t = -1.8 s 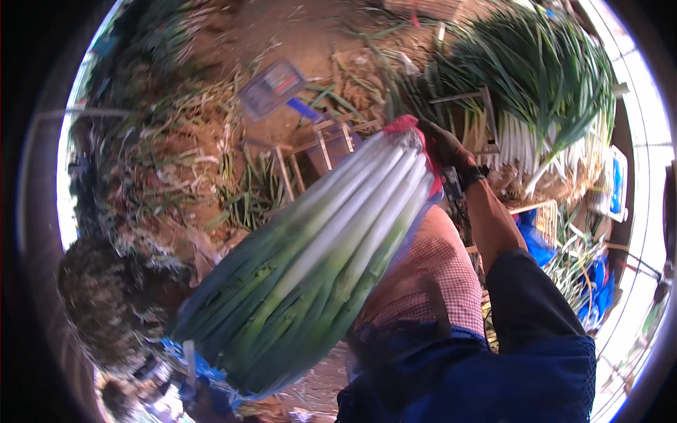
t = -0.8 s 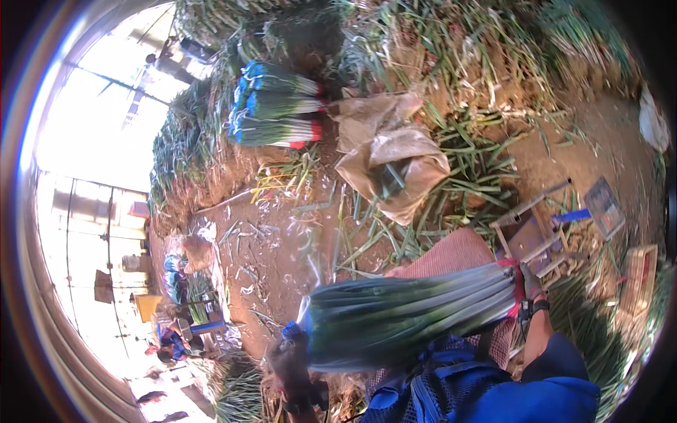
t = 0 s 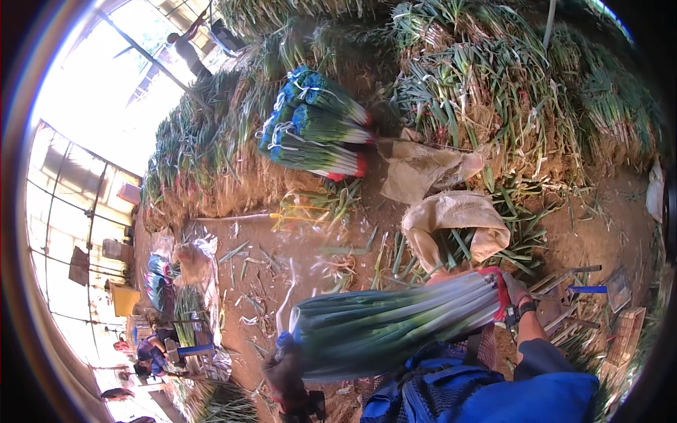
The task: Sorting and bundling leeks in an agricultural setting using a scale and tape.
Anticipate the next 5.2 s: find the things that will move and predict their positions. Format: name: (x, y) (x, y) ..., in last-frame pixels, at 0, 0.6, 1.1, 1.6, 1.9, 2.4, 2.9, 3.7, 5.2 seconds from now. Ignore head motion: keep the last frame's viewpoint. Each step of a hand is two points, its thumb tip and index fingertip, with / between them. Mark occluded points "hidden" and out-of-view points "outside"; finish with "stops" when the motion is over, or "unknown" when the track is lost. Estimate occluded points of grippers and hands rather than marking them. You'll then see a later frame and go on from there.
leek bundle in blue mesh bag: (391, 323) (367, 245) (359, 194) (346, 150) (343, 141) (350, 128) (345, 98) (366, 70) (336, 82)
left hand: (292, 340)/(298, 342) (271, 198)/(272, 195) (269, 138)/(271, 136) (262, 102)/(265, 100) (264, 104)/(265, 103) (280, 93)/(281, 94) (299, 52)/(296, 54) (347, 36)/(352, 38) (312, 71)/(312, 74)
right hand: (507, 272)/(508, 281) (472, 230)/(472, 218) (448, 177)/(458, 183) (428, 123)/(436, 138) (421, 107)/(425, 112) (414, 95)/(425, 100) (400, 74)/(404, 79) (366, 48)/(368, 50) (392, 88)/(396, 92)

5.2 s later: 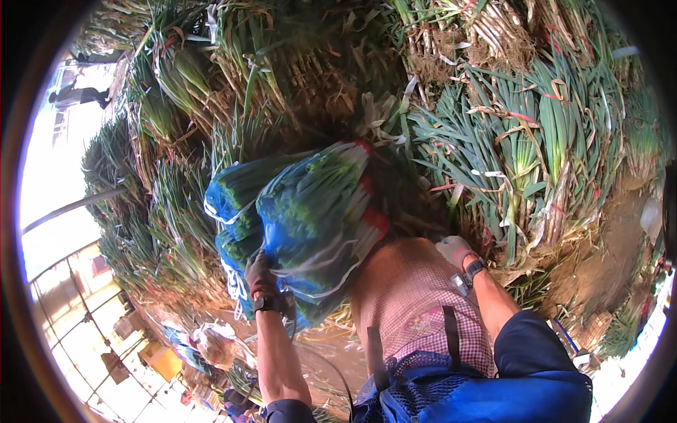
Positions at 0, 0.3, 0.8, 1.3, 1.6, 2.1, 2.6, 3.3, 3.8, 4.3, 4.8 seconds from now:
leek bundle in blue mesh bag: (309, 201) (322, 186) (322, 186) (322, 186) (322, 186) hidden hidden hidden hidden hidden hidden
metal end plate with two prongs: hidden hidden hidden hidden hidden (527, 386) (527, 386) (527, 386) (535, 384) (535, 379) (546, 383)
left hand: (265, 251)/(268, 250) (269, 277)/(269, 277) (318, 343)/(318, 340) (353, 339)/(350, 337) (417, 356)/(412, 360) (456, 388)/(456, 385) (485, 388)/(483, 386) (537, 392)/(536, 391) (538, 382)/(538, 378) stops
right hand: (439, 245)/(443, 249) (455, 254)/(456, 258) (440, 346)/(437, 345) (437, 391)/(433, 388) (430, 407)/(428, 403) outside/(424, 422) (430, 419)/(425, 417) (515, 417)/(513, 415) (531, 395)/(529, 395) (535, 388)/(534, 387) (541, 393)/(541, 392)

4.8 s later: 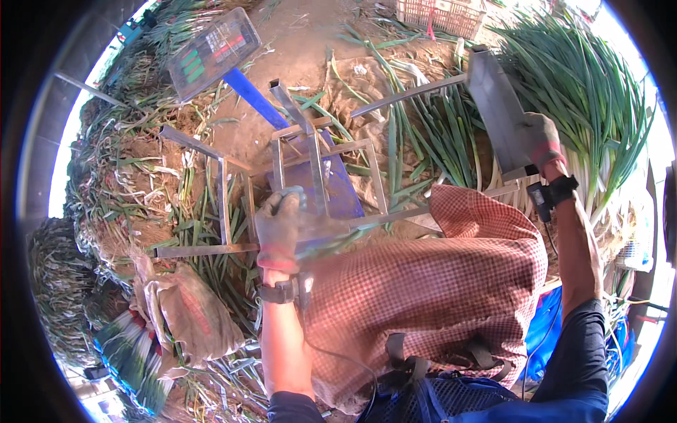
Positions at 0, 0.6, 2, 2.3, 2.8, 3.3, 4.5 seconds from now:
metal end plate with two prongs: (497, 111) (481, 112) (411, 134) (419, 135) stops
metal bundling rack: (270, 190) (272, 194) (279, 182) (286, 175) stops
handful of leeks: hidden hidden hidden hidden (522, 163) (523, 158) (538, 165)
left hand: (291, 196)/(296, 191) (295, 199)/(302, 194) (290, 195)/(299, 194) (289, 199)/(295, 197) (283, 208)/(278, 200) (285, 196)/(277, 191) (282, 199)/(273, 190)
right hand: (519, 126)/(520, 127) (500, 126)/(499, 123) (422, 151)/(423, 148) (497, 155)/(490, 159) (525, 194)/(534, 187) (508, 177)/(538, 164) (529, 204)/(524, 205)

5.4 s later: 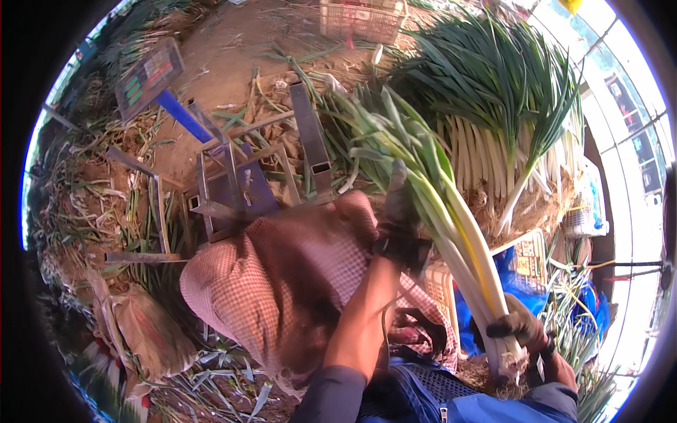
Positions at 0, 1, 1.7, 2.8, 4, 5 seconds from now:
handful of leeks: (444, 217) (204, 209) (200, 210) (231, 223) stops
handful of leeks: hidden hidden hidden (403, 119) (430, 152) (436, 178)
left hand: (387, 163)/(411, 155) (168, 214)/(176, 209) (194, 239)/(199, 240) (188, 194)/(186, 186) (171, 214)/(162, 193) (388, 210)/(377, 199)
right hand: (485, 334)/(467, 310) (300, 162)/(297, 153) (242, 162)/(244, 157) (321, 147)/(320, 136) (429, 172)/(433, 169) (436, 217)/(436, 223)

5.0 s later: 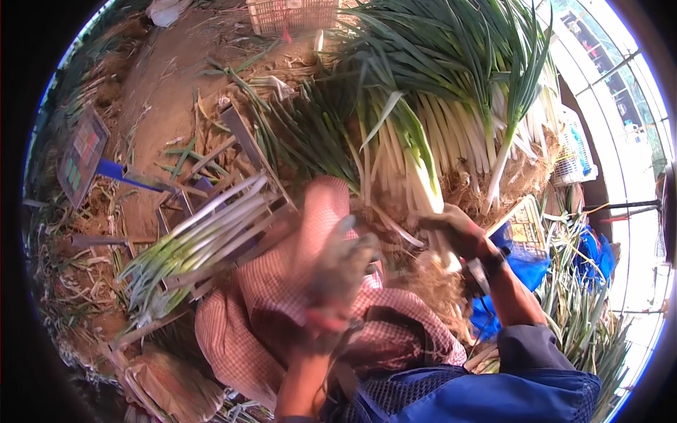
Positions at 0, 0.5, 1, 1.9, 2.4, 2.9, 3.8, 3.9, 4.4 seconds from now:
handful of leeks: (418, 174) (452, 262) (144, 249) (174, 205) (185, 211) (189, 226) (192, 220) stops
left hand: (368, 239)/(355, 222) (427, 208)/(439, 208) unknown
right hand: (426, 222)/(427, 226) (487, 364)/(481, 335) (425, 301)/(421, 258) (207, 159)/(209, 156) (219, 185)/(207, 181) (227, 185)/(222, 182) (364, 128)/(364, 127) (368, 142)/(369, 143) (385, 161)/(387, 166)

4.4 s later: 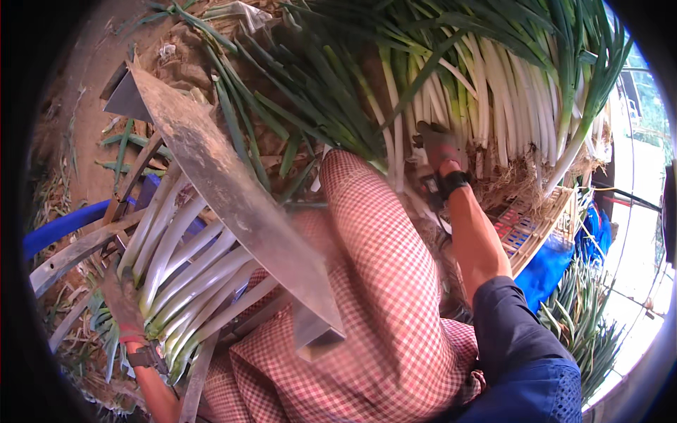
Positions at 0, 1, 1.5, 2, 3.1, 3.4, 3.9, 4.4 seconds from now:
handful of leeks: (418, 90) (410, 84) (399, 92) (440, 80) hidden (99, 397) (173, 326) (174, 288)
left hand: (126, 270)/(117, 255) (126, 272)/(114, 258) (125, 266)/(115, 254) (118, 279)/(107, 268) unknown
right hand: (417, 124)/(416, 130) (388, 130)/(435, 104) (388, 137)/(408, 129) (443, 135)/(441, 133) (538, 422)/(547, 394) outside (274, 269)/(231, 221) (446, 173)/(440, 168)

